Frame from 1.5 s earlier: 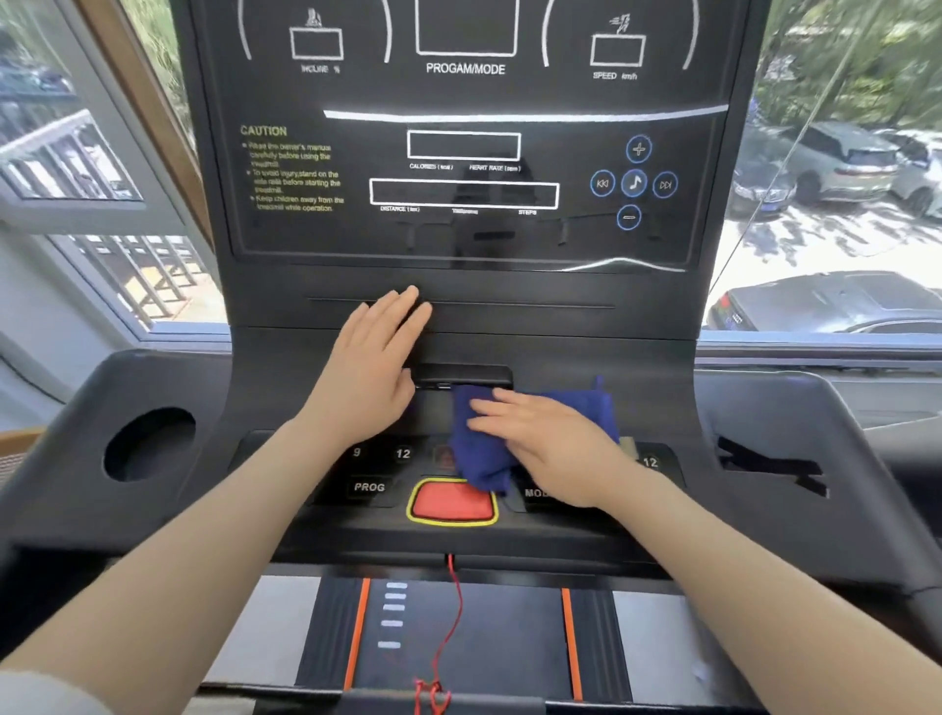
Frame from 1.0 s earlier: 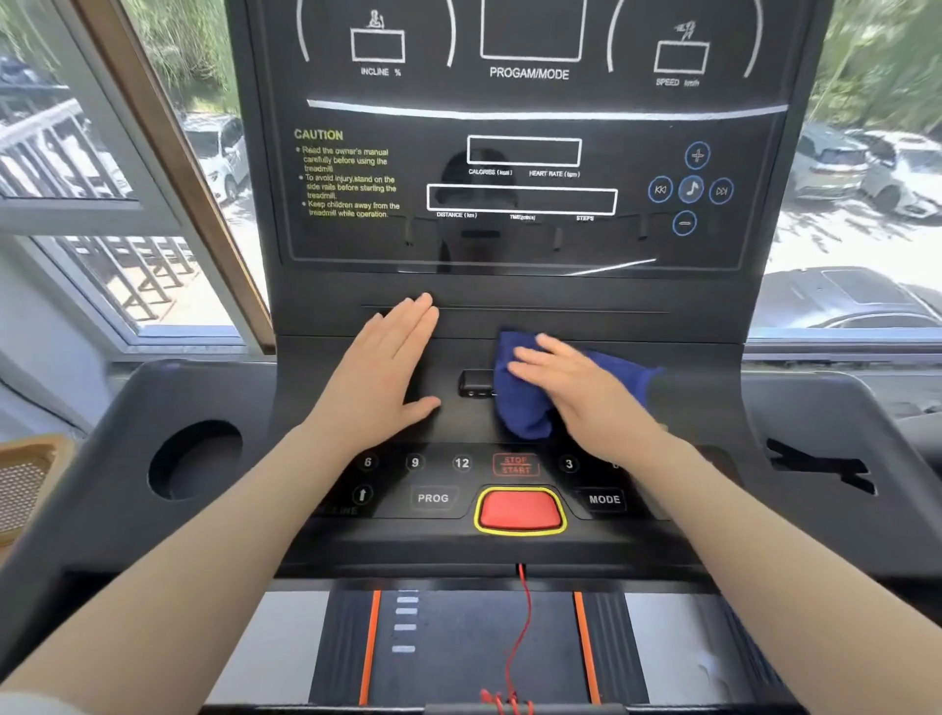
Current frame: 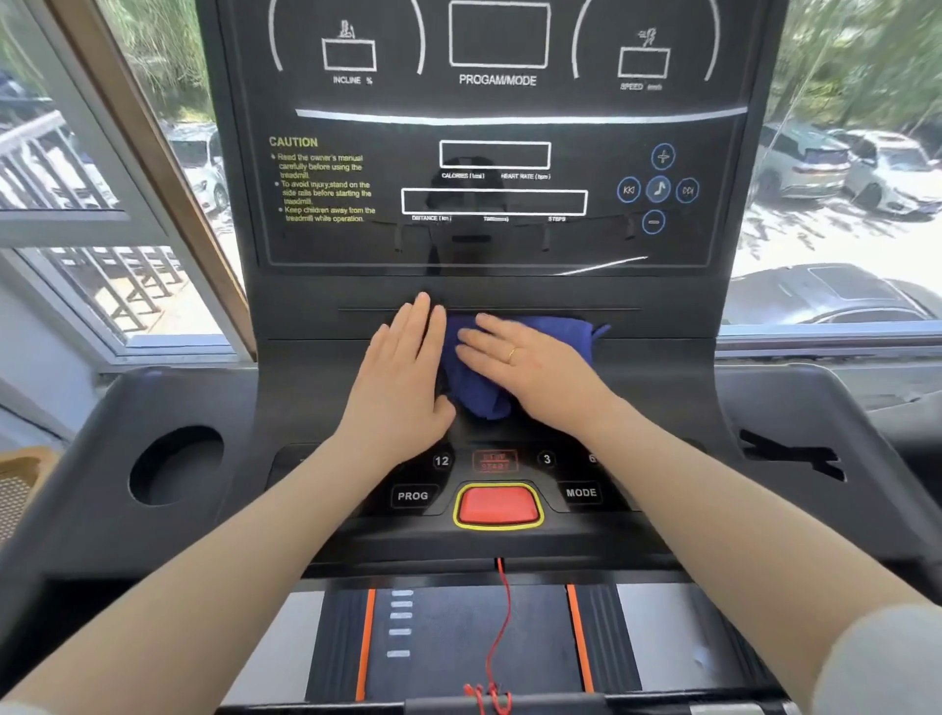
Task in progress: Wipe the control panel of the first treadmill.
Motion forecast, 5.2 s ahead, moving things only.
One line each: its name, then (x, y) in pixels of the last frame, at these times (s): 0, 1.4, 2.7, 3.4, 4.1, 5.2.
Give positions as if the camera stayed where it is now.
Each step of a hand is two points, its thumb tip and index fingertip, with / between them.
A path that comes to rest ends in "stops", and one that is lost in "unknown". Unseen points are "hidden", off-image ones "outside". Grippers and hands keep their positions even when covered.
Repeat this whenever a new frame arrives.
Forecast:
blue cleaning cloth: (512, 358) (628, 326) (653, 233) (585, 168) (569, 20) (430, 44)
left hand: (437, 391)/(434, 308) (453, 364)/(451, 305) (585, 329)/(553, 216) (553, 207)/(512, 23) (532, 181)/outside (382, 174)/(283, 52)
right hand: (502, 365)/(474, 351) (604, 322)/(576, 304) (620, 260)/(603, 211) (542, 208)/(539, 153) (520, 43)/outside (380, 58)/outside

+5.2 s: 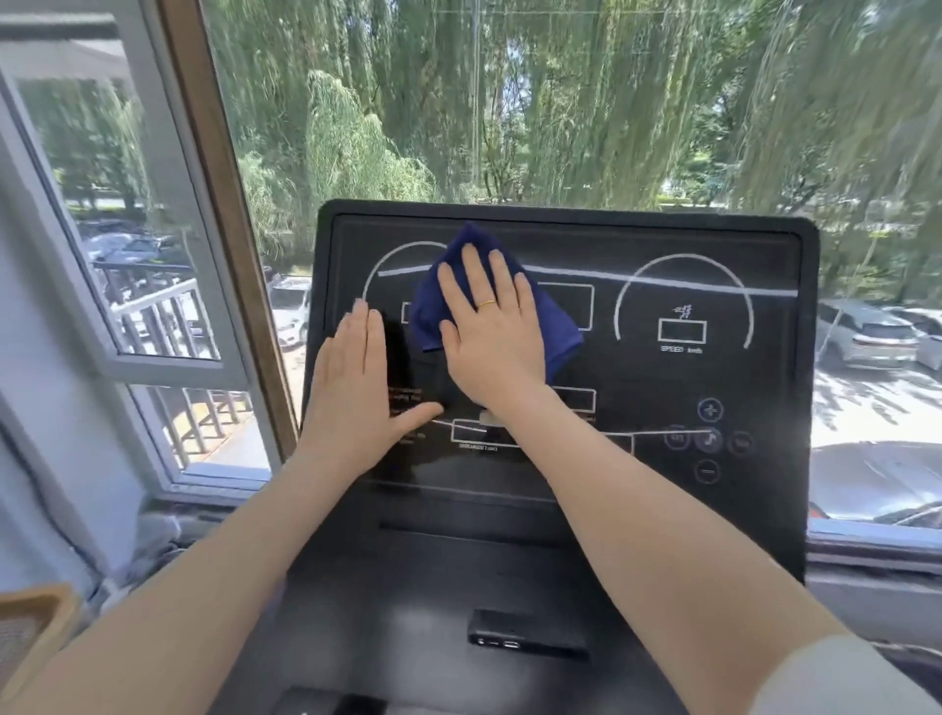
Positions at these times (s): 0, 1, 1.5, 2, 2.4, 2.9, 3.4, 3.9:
blue cleaning cloth: (489, 307) (367, 495) (363, 582) (335, 693) outside outside outside outside
left hand: (435, 404)/(369, 311) (261, 453)/(305, 448) (253, 492)/(302, 488) (287, 574)/(301, 544) (299, 603)/(304, 559) (284, 605)/(314, 578) outside/(382, 681) outside/(380, 678)
right hand: (446, 316)/(446, 257) (336, 522)/(328, 478) (345, 615)/(318, 566) (301, 698)/(284, 647) outside outside outside outside

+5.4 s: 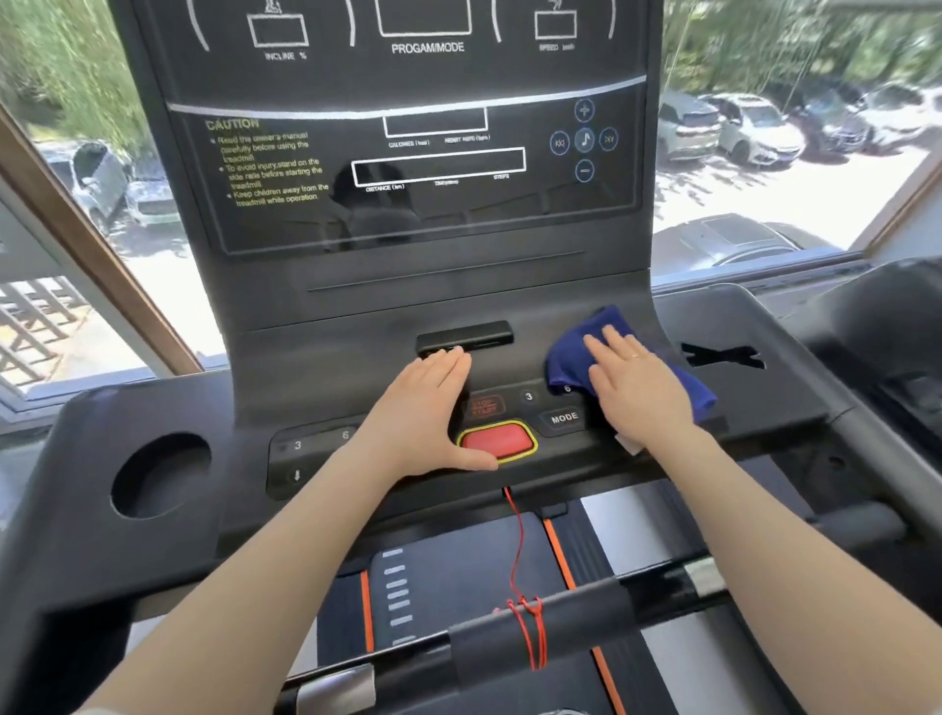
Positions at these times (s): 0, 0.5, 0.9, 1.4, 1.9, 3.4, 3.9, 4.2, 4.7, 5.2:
blue cleaning cloth: (618, 369) (597, 401) (699, 389) (650, 344) (592, 309) (601, 308) (546, 257) (440, 267) (524, 242) (566, 15)
left hand: (501, 460)/(473, 342) (538, 473)/(501, 366) (550, 466)/(498, 371) (565, 439)/(496, 373) (509, 383)/(477, 371) (440, 359)/(403, 284) (449, 355)/(394, 270) (410, 339)/(347, 258) (435, 308)/(394, 231) (492, 235)/(428, 130)
right hand: (592, 363)/(589, 338) (566, 401)/(550, 374) (678, 380)/(671, 357) (635, 346)/(621, 309) (569, 328)/(559, 283) (584, 317)/(587, 280) (509, 281)/(483, 258) (411, 293)/(373, 269) (495, 268)/(457, 244) (517, 9)/outside

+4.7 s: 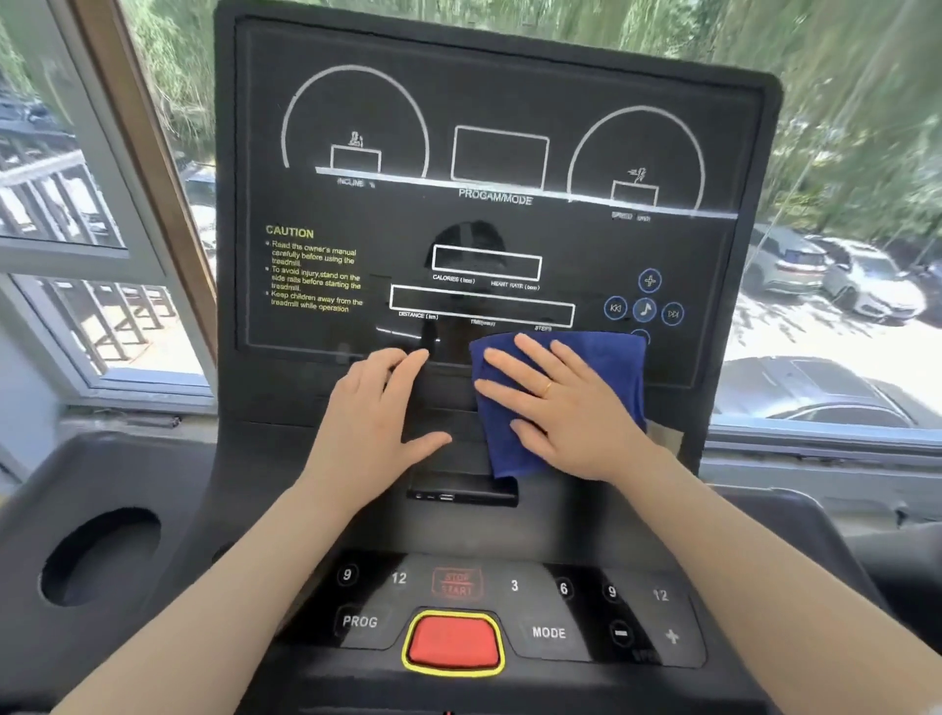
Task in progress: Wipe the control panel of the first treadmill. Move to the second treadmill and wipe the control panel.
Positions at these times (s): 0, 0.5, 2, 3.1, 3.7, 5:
blue cleaning cloth: (556, 395) (649, 186) (647, 538) hidden hidden hidden
left hand: (439, 444)/(417, 357) (522, 380)/(481, 264) (478, 530)/(473, 496) unknown
right hand: (516, 416)/(484, 378) (597, 174)/(593, 114) (599, 538)/(575, 529) unknown

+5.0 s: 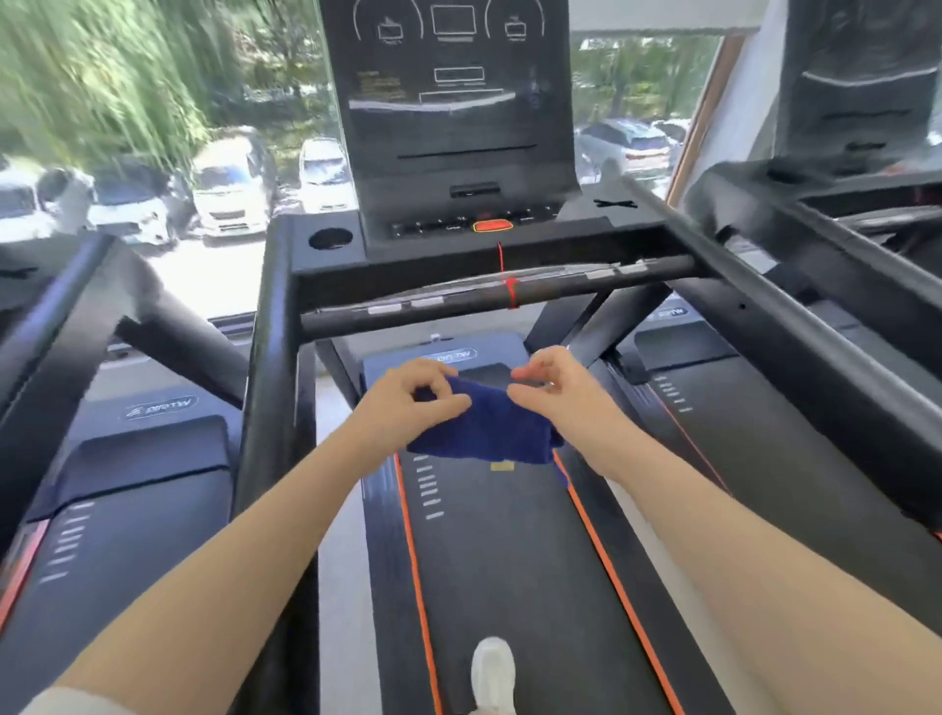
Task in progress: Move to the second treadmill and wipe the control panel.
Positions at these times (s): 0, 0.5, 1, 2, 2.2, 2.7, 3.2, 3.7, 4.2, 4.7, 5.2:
blue cleaning cloth: (486, 422) (478, 234) (460, 132) (415, 212) (412, 212) (414, 190) (438, 186) (389, 220) (394, 224) (394, 238) (406, 239)
left hand: (459, 400)/(447, 408) (462, 219)/(467, 191) (394, 185)/(390, 170) (362, 195)/(358, 187) (361, 186)/(359, 184) (359, 186)/(355, 183) (369, 190)/(354, 181) (356, 181)/(372, 188) (364, 187)/(374, 195) (370, 191)/(367, 189) (377, 197)/(369, 194)
right hand: (503, 386)/(512, 380) (468, 234)/(462, 210) (465, 141)/(455, 112) (406, 220)/(386, 210) (414, 218)/(389, 208) (432, 198)/(396, 201) (449, 188)/(426, 194) (381, 230)/(359, 228) (392, 234)/(373, 235) (396, 244)/(373, 248) (411, 252)/(386, 247)

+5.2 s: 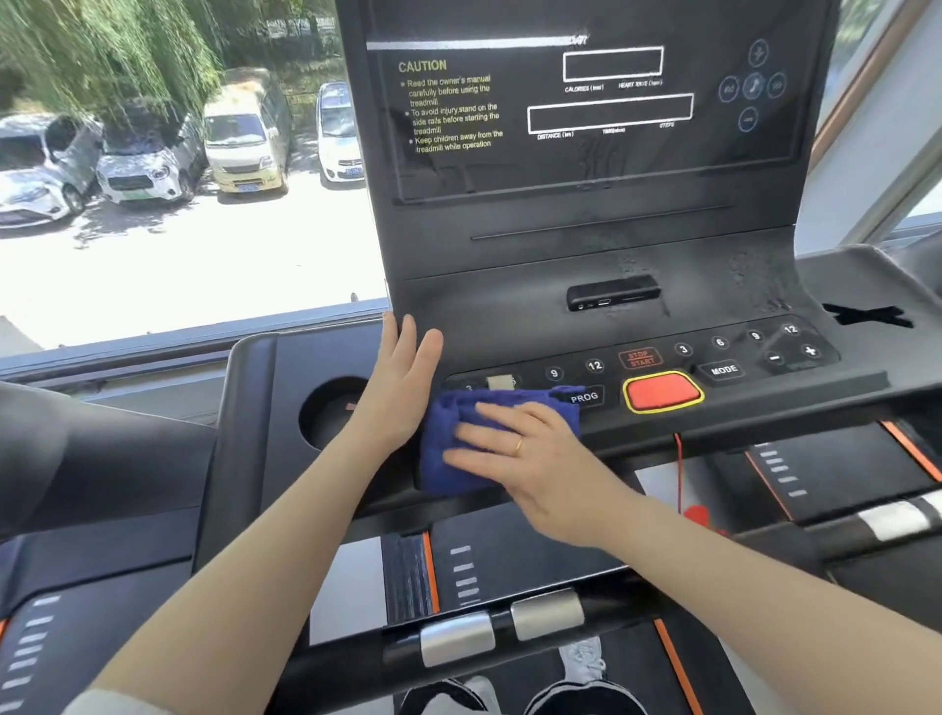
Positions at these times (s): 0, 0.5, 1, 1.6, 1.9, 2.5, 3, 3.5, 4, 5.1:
blue cleaning cloth: (493, 436) (485, 404) (543, 272) (604, 267) (603, 275) (494, 293) (424, 160) (422, 120) outside (440, 47)
left hand: (432, 334)/(415, 310) (418, 314)/(430, 315) (462, 290)/(402, 252) (479, 297)/(417, 265) (467, 311)/(418, 267) (415, 313)/(404, 272) (393, 249)/(364, 188) (361, 224)/(362, 154) (347, 43)/outside (360, 30)/outside
right hand: (504, 472)/(452, 451) (496, 423)/(446, 416) (575, 280)/(521, 285) (635, 270)/(576, 286) (630, 291)/(569, 295) (495, 315)/(454, 319) (447, 188)/(406, 155) (429, 137)/(380, 110) (417, 30)/outside (452, 63)/(394, 52)

